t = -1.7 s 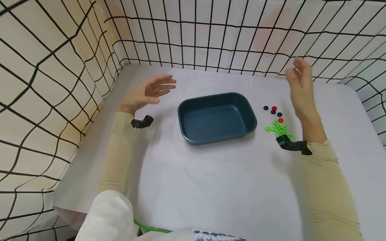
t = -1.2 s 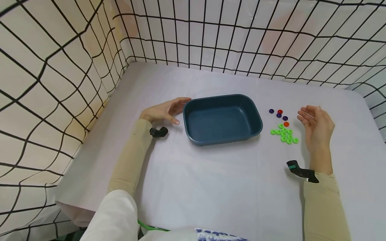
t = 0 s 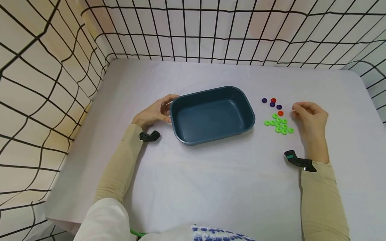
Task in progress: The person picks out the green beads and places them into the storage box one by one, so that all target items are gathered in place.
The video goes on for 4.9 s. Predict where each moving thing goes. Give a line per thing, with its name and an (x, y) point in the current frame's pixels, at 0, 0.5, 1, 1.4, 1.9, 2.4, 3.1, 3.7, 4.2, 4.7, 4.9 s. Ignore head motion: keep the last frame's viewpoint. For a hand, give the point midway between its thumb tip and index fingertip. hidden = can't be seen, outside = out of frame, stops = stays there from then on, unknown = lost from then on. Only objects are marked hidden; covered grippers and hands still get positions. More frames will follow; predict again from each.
green ring bead: (284, 121) (284, 121) (283, 122) (282, 123) (282, 124) (284, 119) (280, 110) (250, 92) (208, 98) (187, 115) (184, 118)

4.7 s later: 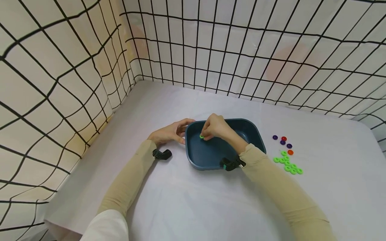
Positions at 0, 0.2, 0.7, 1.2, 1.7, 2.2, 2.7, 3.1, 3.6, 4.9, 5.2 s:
green ring bead: (284, 153) (284, 153) (284, 153) (284, 153) (284, 153) (284, 153) (285, 153) (285, 154) (285, 153) (280, 128) (248, 115)
right hand: (204, 135) (200, 138) (198, 139) (202, 129) (297, 135) (297, 154) (288, 152) (287, 152) (288, 151) (283, 127) (250, 115)

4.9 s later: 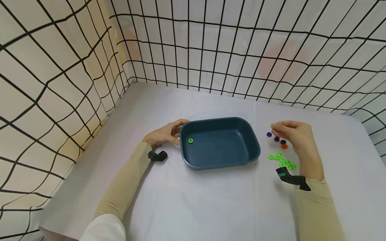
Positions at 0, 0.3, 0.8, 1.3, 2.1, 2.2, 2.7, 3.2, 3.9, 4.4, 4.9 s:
green ring bead: (272, 126) (240, 114) (204, 129) (197, 136) (196, 140) stops
right hand: (276, 125) (243, 113) (206, 128) (199, 136) (198, 139) (198, 139) (199, 139) (199, 138) (246, 123) (287, 135) (303, 149)

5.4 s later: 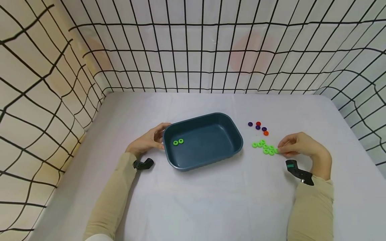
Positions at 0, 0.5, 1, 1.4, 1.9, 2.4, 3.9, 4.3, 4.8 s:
green ring bead: (277, 151) (276, 151) (275, 151) (272, 144) (270, 139) (270, 134) (203, 119) (190, 130) (188, 137)
right hand: (281, 149) (277, 150) (276, 150) (275, 143) (274, 138) (272, 132) (207, 119) (194, 130) (190, 136)

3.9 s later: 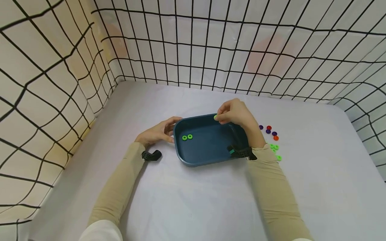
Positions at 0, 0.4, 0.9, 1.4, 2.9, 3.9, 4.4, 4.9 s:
green ring bead: (216, 117) (202, 127) (198, 134) stops
right hand: (220, 118) (205, 127) (201, 133) (200, 135) (238, 115) (282, 144) (280, 146) (279, 147)

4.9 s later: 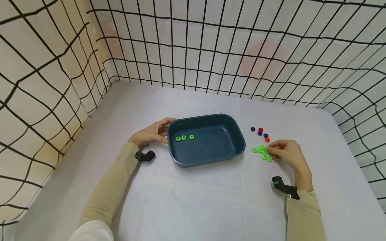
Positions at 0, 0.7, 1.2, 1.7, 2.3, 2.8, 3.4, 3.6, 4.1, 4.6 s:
green ring bead: (267, 149) (270, 148) (272, 145) (273, 140) (227, 115) (199, 128) (196, 134) stops
right hand: (270, 148) (274, 145) (276, 143) (275, 137) (232, 114) (202, 128) (200, 134) stops

